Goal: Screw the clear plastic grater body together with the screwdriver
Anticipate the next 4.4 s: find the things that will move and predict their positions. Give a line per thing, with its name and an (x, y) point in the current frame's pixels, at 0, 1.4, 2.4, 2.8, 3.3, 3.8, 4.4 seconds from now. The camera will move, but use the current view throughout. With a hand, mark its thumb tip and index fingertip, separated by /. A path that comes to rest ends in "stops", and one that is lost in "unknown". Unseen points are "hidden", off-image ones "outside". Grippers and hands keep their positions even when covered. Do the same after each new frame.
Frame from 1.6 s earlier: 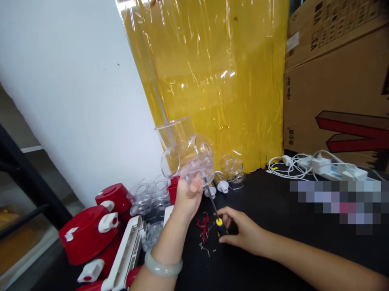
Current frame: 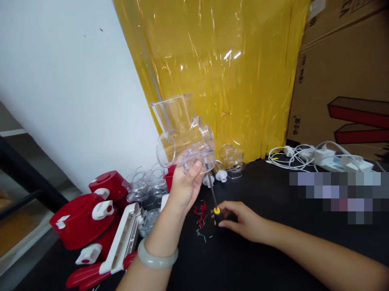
right hand: (218, 226)/(215, 219) (222, 219)/(216, 199) (223, 222)/(216, 198) stops

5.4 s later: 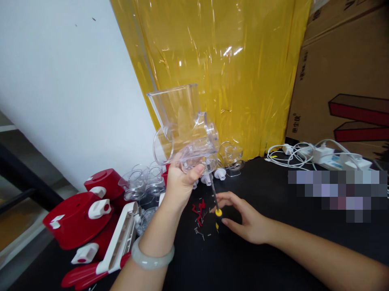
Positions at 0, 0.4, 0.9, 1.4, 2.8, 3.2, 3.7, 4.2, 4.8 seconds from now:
right hand: (222, 221)/(216, 197) (222, 221)/(216, 198) (220, 226)/(216, 199) (221, 226)/(217, 197) (223, 227)/(216, 200) (224, 228)/(216, 200) (226, 232)/(213, 208) (226, 231)/(214, 208) (222, 233)/(215, 216)

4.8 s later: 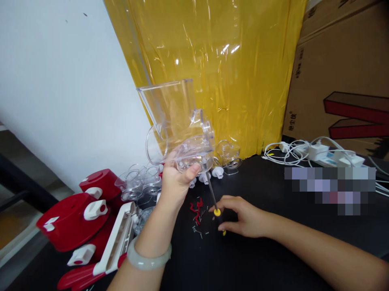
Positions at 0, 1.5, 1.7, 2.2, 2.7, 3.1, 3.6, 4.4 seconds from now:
right hand: (219, 231)/(213, 214) (217, 230)/(217, 217) (216, 228)/(217, 217) (219, 221)/(212, 200) (218, 222)/(214, 197) (218, 225)/(213, 196) stops

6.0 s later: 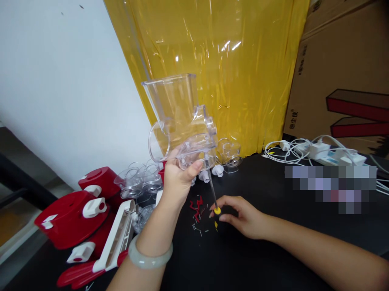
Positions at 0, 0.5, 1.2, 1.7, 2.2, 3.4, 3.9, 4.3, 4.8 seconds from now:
clear plastic grater body: (180, 120) (177, 119) (178, 166) (192, 170) (184, 174) (167, 174) (170, 174) (202, 174) (275, 152)
black and yellow screwdriver: (217, 210) (217, 209) (230, 172) (223, 184) (228, 181) (257, 191) (253, 193) (255, 194) (257, 194)
left hand: (203, 159)/(192, 143) (200, 156)/(188, 139) (197, 181)/(176, 174) (209, 185)/(187, 178) (205, 186)/(182, 178) (188, 186)/(170, 181) (188, 189)/(179, 181) (213, 203)/(196, 183) (182, 242)/(169, 230)
right hand: (218, 219)/(214, 215) (219, 218)/(215, 212) (218, 177)/(220, 159) (208, 198)/(205, 174) (210, 194)/(208, 171) (260, 195)/(262, 196) (256, 196)/(254, 194) (218, 200)/(216, 156) (266, 165)/(277, 145)

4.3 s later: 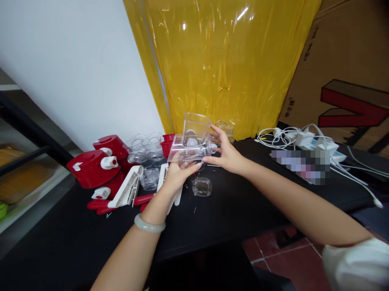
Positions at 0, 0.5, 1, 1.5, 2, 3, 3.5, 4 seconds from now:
clear plastic grater body: (193, 141) (257, 132) (256, 133) (260, 119) (254, 125) (237, 134) stops
white plastic handle cover: (178, 196) (178, 196) (179, 185) (177, 185) (178, 186) (178, 190) stops
left hand: (200, 164)/(189, 151) (175, 192)/(165, 185) (172, 195)/(168, 199) (172, 195)/(167, 201) (170, 196)/(166, 202) (164, 191)/(158, 200) (160, 181)/(152, 186) (164, 186)/(157, 179)
right hand: (203, 161)/(207, 130) (248, 142)/(262, 127) (247, 137)/(261, 130) (259, 125)/(271, 103) (256, 136)/(247, 138) (234, 139)/(250, 121) (199, 183)/(197, 181) (184, 195)/(184, 191)

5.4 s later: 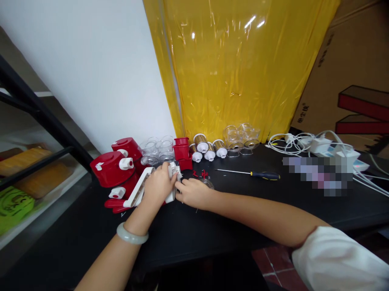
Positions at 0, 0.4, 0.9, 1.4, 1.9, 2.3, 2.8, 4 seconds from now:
small clear plastic base plate: (207, 184) (207, 184) (201, 188) (202, 184) (213, 166) (201, 173) (158, 171) (143, 171)
white crank handle with red grip: (171, 183) (171, 182) (172, 179) (170, 187) (170, 187) (170, 187) (170, 187) (166, 193)
white plastic handle cover: (179, 179) (179, 186) (179, 189) (182, 193) (182, 193) (182, 193) (182, 193) (171, 191)
left hand: (175, 173)/(168, 168) (172, 177)/(168, 170) (177, 187)/(174, 180) (196, 211)/(196, 211) (198, 178)/(196, 170) (196, 176)/(192, 169) (155, 167)/(151, 168) (140, 170)/(138, 172)
right hand: (179, 196)/(180, 196) (183, 197)/(178, 194) (198, 194)/(196, 185) (204, 191)/(201, 189) (214, 162)/(212, 164) (202, 167)/(201, 170) (191, 170)/(186, 163) (176, 173)/(163, 174)

